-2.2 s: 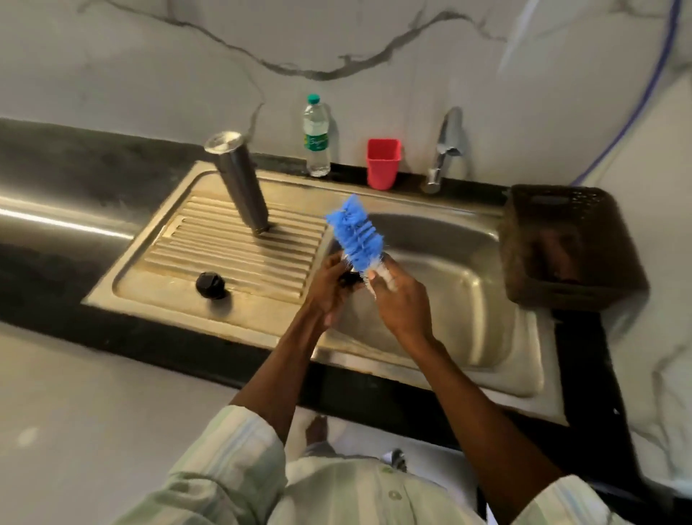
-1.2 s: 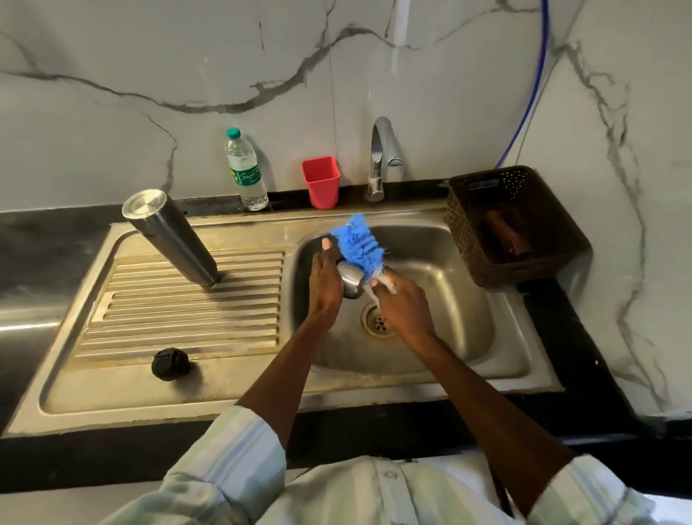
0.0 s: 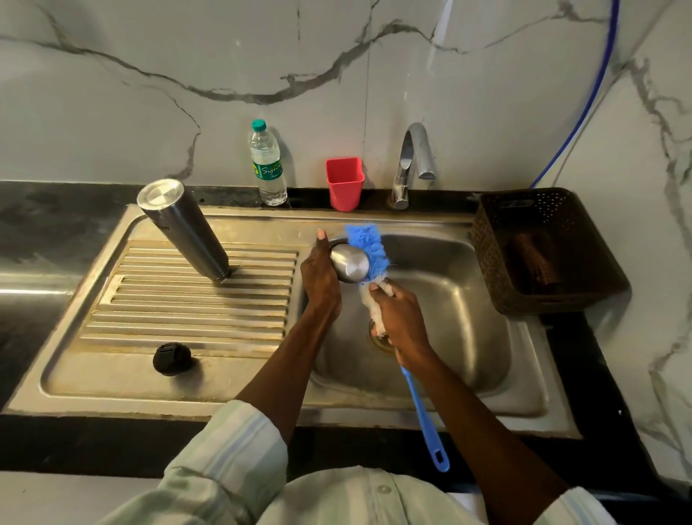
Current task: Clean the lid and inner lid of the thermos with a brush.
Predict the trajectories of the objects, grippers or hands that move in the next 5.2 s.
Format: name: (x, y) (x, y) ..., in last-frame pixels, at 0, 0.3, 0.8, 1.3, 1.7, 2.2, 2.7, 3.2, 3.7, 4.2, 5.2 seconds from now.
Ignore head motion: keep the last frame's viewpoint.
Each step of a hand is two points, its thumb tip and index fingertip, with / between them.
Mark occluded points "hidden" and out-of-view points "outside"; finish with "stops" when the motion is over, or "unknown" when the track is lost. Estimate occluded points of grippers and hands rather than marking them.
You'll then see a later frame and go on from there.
blue and white bottle brush: (381, 314) (388, 304) (386, 308) (394, 291) (384, 294) (407, 307) (399, 306) (390, 306) (383, 309) (384, 312) (373, 283)
steel thermos lid: (349, 262) (364, 262) (373, 249) (370, 277) (363, 281) (361, 269) (343, 268) (333, 261) (338, 252) (354, 234) (352, 237)
left hand: (323, 237)/(343, 246) (356, 247)/(363, 247) (376, 259)/(383, 260) (362, 268)/(375, 275) (356, 270)/(368, 273) (380, 267)/(373, 263) (349, 255)/(351, 251) (333, 244)/(339, 248) (342, 241)/(349, 247) (346, 236)/(353, 246) (372, 228)/(363, 243)
right hand: (373, 286)/(367, 288) (385, 276)/(377, 278) (382, 275)/(369, 282) (392, 256)/(386, 260) (385, 260)/(377, 264) (392, 271)/(386, 276) (382, 278)/(377, 281) (373, 278)/(372, 288) (365, 278)/(362, 289) (368, 271)/(358, 291) (370, 291)/(376, 271)

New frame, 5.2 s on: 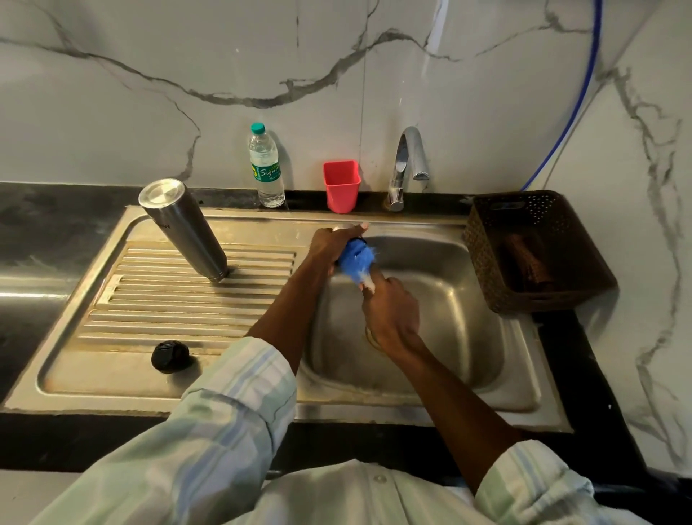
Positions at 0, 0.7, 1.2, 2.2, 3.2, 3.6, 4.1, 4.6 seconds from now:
blue and white bottle brush: (369, 281) (383, 299) (397, 279) (396, 311) (402, 296) (396, 314) (391, 288) (394, 289)
steel thermos lid: (348, 236) (384, 228) (389, 229) (390, 226) (396, 235) (387, 234) (373, 252) (373, 241)
left hand: (368, 228)/(359, 242) (382, 220)/(381, 235) (389, 221)/(387, 235) (396, 222)/(393, 233) (384, 232)/(385, 246) (384, 231)/(394, 246) (390, 237)/(379, 248) (390, 239)/(377, 249)
right hand: (366, 289)/(372, 270) (377, 270)/(375, 276) (391, 281)/(396, 276) (386, 271)/(379, 276) (390, 280)/(392, 283) (386, 279)/(381, 283) (392, 299)/(396, 279) (394, 297)/(397, 275)

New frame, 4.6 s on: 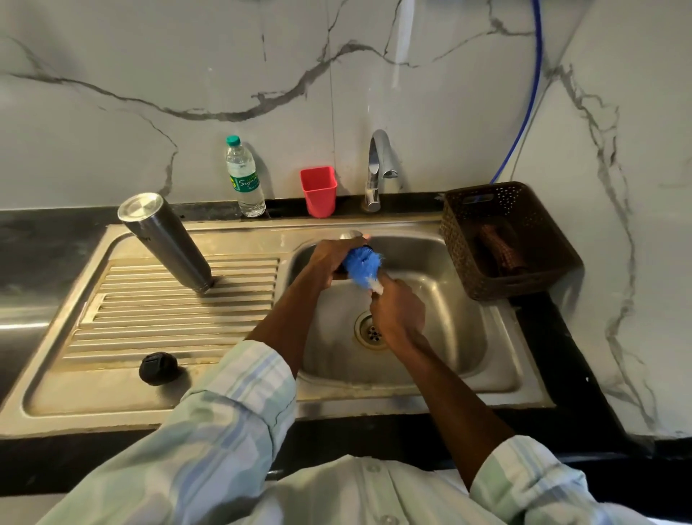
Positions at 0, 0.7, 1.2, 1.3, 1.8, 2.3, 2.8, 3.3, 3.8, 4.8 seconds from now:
blue and white bottle brush: (374, 285) (341, 329) (306, 341) (302, 341) (249, 348) (299, 324) (374, 293) (368, 293) (368, 286) (355, 284)
steel thermos lid: (353, 241) (254, 278) (232, 315) (232, 315) (230, 326) stops
black inner lid: (159, 368) (159, 368) (159, 368) (159, 368) (158, 366) (230, 314) (347, 295) (354, 295) (346, 283) hidden
left hand: (367, 237)/(356, 248) (266, 281)/(248, 283) (242, 320)/(214, 318) (244, 320)/(214, 317) (181, 355)/(129, 361) (248, 312)/(231, 303) (339, 282)/(351, 288) (348, 263)/(358, 270) (338, 266)/(349, 272) (336, 269)/(335, 262)
right hand: (375, 292)/(376, 271) (320, 309)/(320, 314) (281, 322)/(283, 323) (277, 322)/(281, 324) (224, 344)/(228, 341) (277, 308)/(277, 306) (369, 292)/(369, 277) (366, 291)/(367, 269) (364, 287)/(364, 269) (353, 275)/(352, 281)

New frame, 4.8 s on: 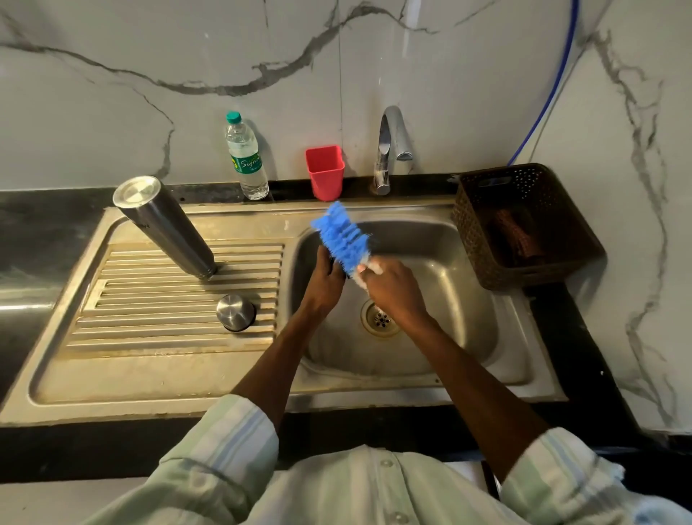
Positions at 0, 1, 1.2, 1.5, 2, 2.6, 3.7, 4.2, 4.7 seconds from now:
blue and white bottle brush: (365, 273) (376, 287) (386, 287) (391, 279) (393, 287) (391, 273) (378, 290) (390, 290) (372, 284)
black inner lid: hidden (337, 246) (354, 245) (358, 256) (361, 252) (362, 257) (348, 254) (362, 247) (339, 246)
left hand: (345, 257)/(343, 249) (355, 257)/(334, 241) (361, 261)/(355, 237) (360, 269)/(361, 251) (364, 265)/(366, 242) (365, 244)/(365, 242) (354, 241)/(357, 241) (355, 241)/(359, 245) (346, 237)/(353, 243)
right hand: (363, 264)/(362, 269) (364, 254)/(357, 258) (373, 257)/(366, 263) (378, 248)/(372, 254) (380, 257)/(373, 266) (378, 245)/(373, 252) (366, 259)/(360, 263) (375, 250)/(369, 264) (363, 252)/(357, 260)

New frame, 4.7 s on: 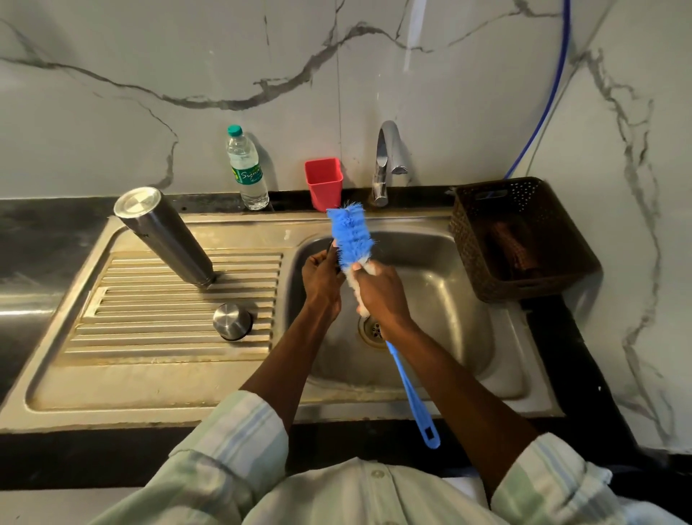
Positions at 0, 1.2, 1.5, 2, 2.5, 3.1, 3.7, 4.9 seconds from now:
blue and white bottle brush: (368, 296) (372, 281) (387, 280) (381, 290) (385, 285) (382, 275) (391, 288) (385, 301)
black inner lid: (335, 258) (344, 265) (353, 266) (346, 260) (352, 252) (351, 259) (362, 254) (350, 250)
left hand: (342, 248)/(349, 255) (344, 255)/(343, 256) (353, 257)/(352, 262) (348, 250)/(349, 253) (356, 244)/(349, 246) (356, 248)/(355, 242) (358, 256)/(357, 250) (353, 249)/(348, 243)
right hand: (358, 263)/(352, 271) (360, 256)/(356, 263) (375, 251)/(369, 258) (369, 263)/(363, 270) (372, 257)/(367, 264) (373, 248)/(366, 254) (381, 258)/(374, 266) (372, 269)/(365, 278)

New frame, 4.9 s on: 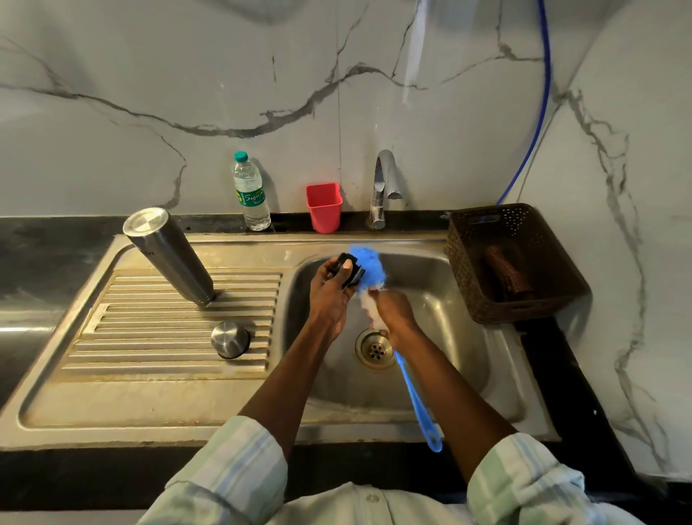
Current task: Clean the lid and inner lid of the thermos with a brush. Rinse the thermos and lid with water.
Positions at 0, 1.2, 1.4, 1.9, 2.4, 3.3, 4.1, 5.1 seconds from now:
blue and white bottle brush: (381, 320) (375, 360) (341, 366) (229, 365) (214, 374) (296, 286) (345, 80) (320, 146)
black inner lid: (347, 271) (336, 316) (301, 319) (140, 354) (170, 353) stops
left hand: (350, 269)/(346, 264) (345, 321)/(327, 311) (313, 323)/(289, 319) (158, 355)/(124, 346) (176, 366)/(160, 348) (245, 303)/(233, 274) (314, 233)/(312, 217) (305, 224)/(297, 206)
right hand: (369, 289)/(362, 298) (350, 321)/(350, 332) (329, 326)/(324, 338) (219, 330)/(241, 319) (206, 339)/(229, 335) (313, 264)/(301, 264) (334, 117)/(348, 115) (310, 182)/(333, 166)

